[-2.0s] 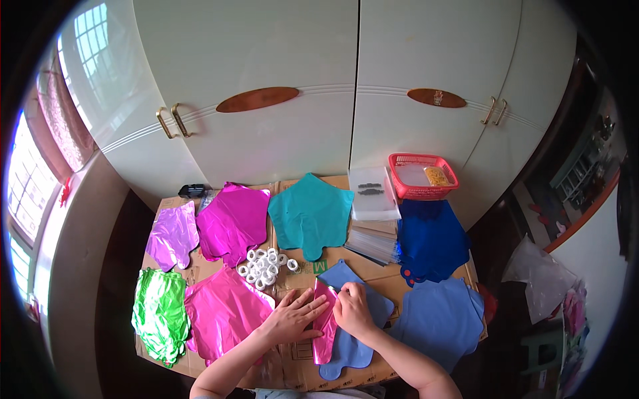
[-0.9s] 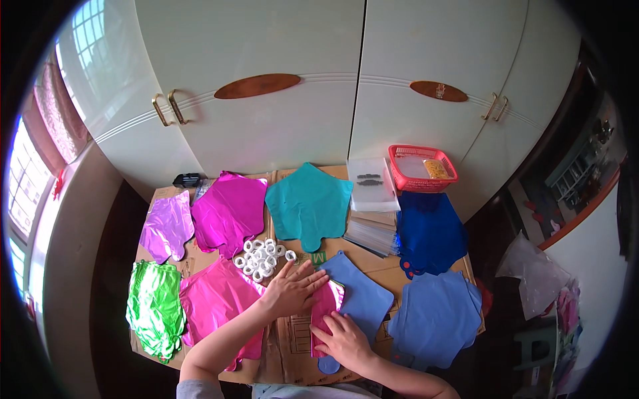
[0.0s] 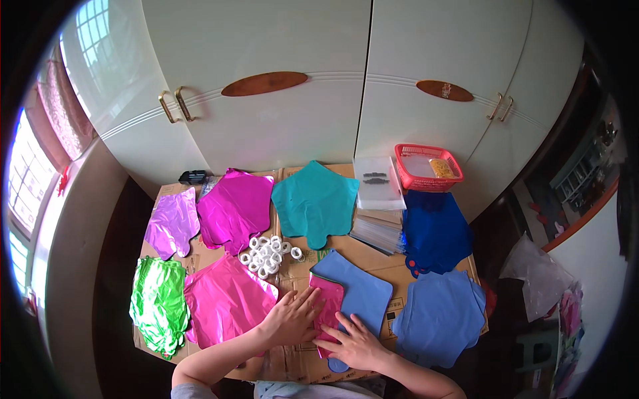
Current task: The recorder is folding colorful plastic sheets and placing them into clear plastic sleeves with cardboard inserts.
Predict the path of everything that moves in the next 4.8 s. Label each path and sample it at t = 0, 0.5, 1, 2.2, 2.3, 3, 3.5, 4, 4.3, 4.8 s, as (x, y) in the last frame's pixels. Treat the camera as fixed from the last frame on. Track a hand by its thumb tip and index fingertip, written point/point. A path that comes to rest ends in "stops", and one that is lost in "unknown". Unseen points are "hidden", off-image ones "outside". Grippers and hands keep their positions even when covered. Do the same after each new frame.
left hand: (318, 331)/(321, 298) (322, 329)/(321, 281) (322, 329)/(324, 277) (327, 346)/(337, 298) (326, 346)/(337, 298) (330, 345)/(336, 297) (331, 345)/(337, 297) (323, 323)/(322, 297) (322, 292)/(316, 289) (316, 291)/(311, 287)
right hand: (328, 355)/(317, 342) (328, 349)/(324, 337) (336, 358)/(326, 346) (374, 280)/(382, 283) (375, 290)/(381, 295) (371, 292)/(381, 290) (358, 313)/(372, 292) (339, 327)/(339, 305) (336, 327)/(336, 308) (331, 329)/(331, 312)

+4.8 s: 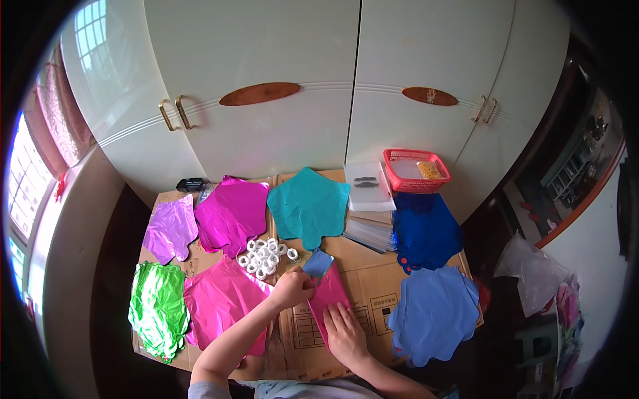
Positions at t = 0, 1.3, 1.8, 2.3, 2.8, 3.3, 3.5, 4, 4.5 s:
left hand: (312, 291)/(307, 287) (337, 293)/(340, 269) (333, 295)/(339, 269) (334, 294)/(340, 269) (333, 295)/(338, 269) (333, 293)/(338, 267) (332, 284)/(334, 259) (319, 295)/(297, 260) (322, 308)/(307, 302)
right hand: (329, 327)/(328, 311) (330, 329)/(327, 311) (344, 344)/(343, 331) (347, 299)/(345, 287) (361, 345)/(353, 324) (341, 326)/(340, 320) (340, 323)/(337, 312) (336, 326)/(336, 310) (333, 321)/(333, 308)

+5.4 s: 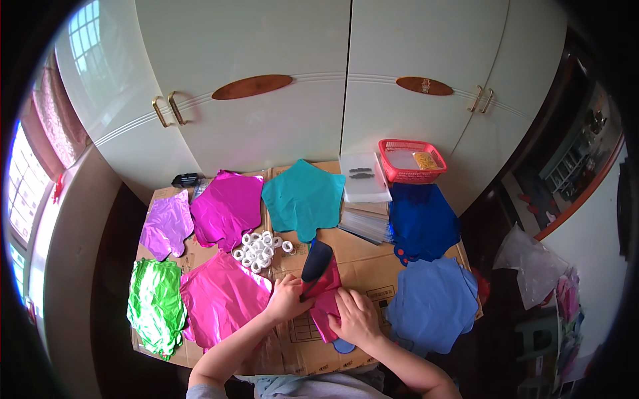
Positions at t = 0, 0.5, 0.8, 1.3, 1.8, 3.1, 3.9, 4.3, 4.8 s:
pink and blue foil balloon bundle: (323, 291) (336, 312) (336, 316) (338, 320) (340, 319) (334, 359) (315, 272) stops
left hand: (311, 302)/(306, 295) (308, 310)/(319, 299) (308, 313)/(318, 298) (308, 315)/(318, 300) (321, 347)/(320, 311) (318, 374)/(326, 363) (296, 269)/(297, 271) stops
right hand: (331, 315)/(338, 294) (332, 319)/(337, 296) (337, 323)/(341, 297) (346, 301)/(334, 294) (347, 300)/(334, 292) (352, 365)/(337, 357) (334, 258)/(325, 258) (328, 257)/(325, 256) (324, 262)/(323, 259)

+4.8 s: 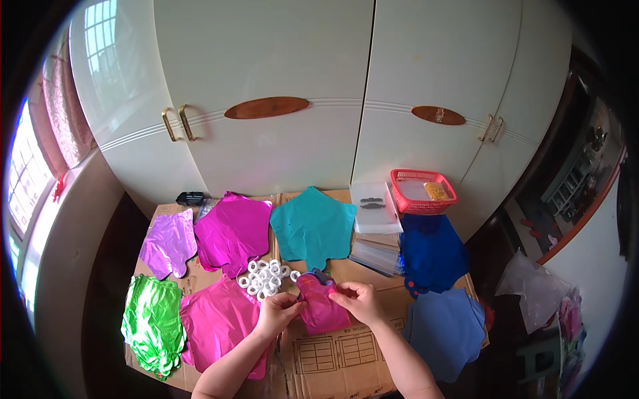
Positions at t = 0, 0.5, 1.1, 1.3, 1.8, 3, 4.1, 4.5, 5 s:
pink and blue foil balloon bundle: (321, 304) (334, 320) (337, 322) (338, 322) (339, 322) (344, 327) (335, 334) stops
left hand: (304, 302)/(301, 305) (317, 316)/(314, 317) (317, 315)/(317, 313) (319, 316)/(318, 314) (318, 315)/(317, 313) (315, 331)/(322, 322) (306, 340)/(316, 330) (334, 351)/(336, 320) (321, 361)/(319, 323)
right hand: (333, 294)/(333, 291) (344, 303)/(342, 299) (351, 303)/(346, 301) (353, 302)/(348, 299) (352, 301)/(348, 295) (353, 300)/(347, 298) (347, 329)/(342, 316) (342, 333)/(343, 316) (335, 338)/(340, 318)

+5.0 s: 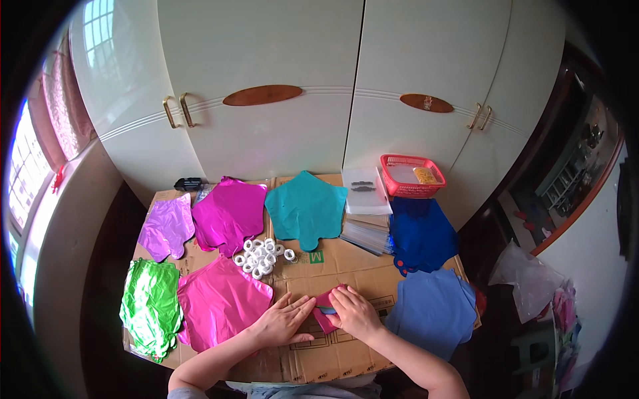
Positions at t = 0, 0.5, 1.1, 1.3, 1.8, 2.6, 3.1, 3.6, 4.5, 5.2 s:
pink and blue foil balloon bundle: (327, 311) (327, 311) (330, 358) (336, 371) (344, 294) (329, 305) (324, 303) (324, 298) (331, 313) (330, 319)
cardboard insert with blue flap: hidden hidden (363, 252) (361, 257) (320, 295) (332, 283) (331, 287) (332, 289) (329, 297) (327, 305)
left hand: (314, 337)/(312, 299) (315, 291)/(319, 279) (353, 258)/(354, 256) (352, 264)/(354, 261) (303, 331)/(311, 323) (300, 298)/(305, 300) (308, 342)/(309, 323) (319, 345)/(321, 315) (337, 368)/(337, 335) (345, 369)/(344, 335)
right hand: (328, 315)/(332, 295) (325, 326)/(325, 299) (330, 378)/(329, 348) (345, 379)/(339, 363) (344, 293)/(339, 285) (328, 305)/(321, 295) (323, 304)/(322, 289) (322, 301)/(326, 275) (328, 279)/(324, 260) (294, 262)/(294, 257)

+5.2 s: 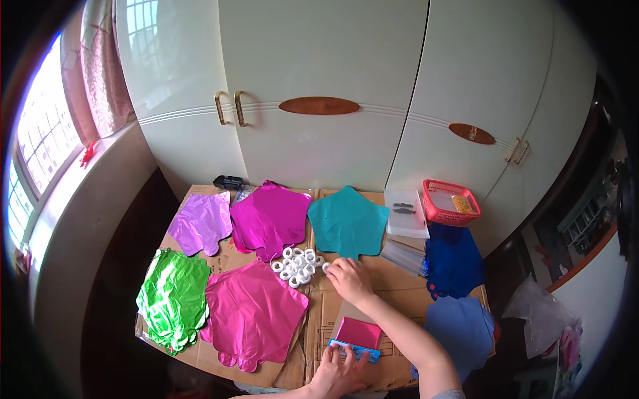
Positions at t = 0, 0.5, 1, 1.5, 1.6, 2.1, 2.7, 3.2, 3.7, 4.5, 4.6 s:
white ribbon roll: (327, 267) (358, 309) (359, 309) hidden hidden hidden hidden hidden hidden hidden hidden
left hand: (364, 384)/(370, 351) (363, 384)/(368, 352) (361, 384)/(368, 353) (360, 384)/(368, 353) (360, 384)/(368, 353) (360, 383)/(368, 353) (361, 383)/(368, 354) (361, 383)/(368, 354) (351, 372)/(368, 353) (357, 364)/(367, 350) (356, 365)/(366, 350)
right hand: (329, 275)/(330, 270) (364, 320)/(364, 306) (356, 321)/(351, 301) (358, 329)/(356, 325) (358, 330)/(356, 327) (354, 334)/(354, 324) (354, 333)/(352, 324) (352, 326)/(355, 315) (338, 307)/(335, 289) (343, 305)/(339, 290) (354, 293)/(355, 277)

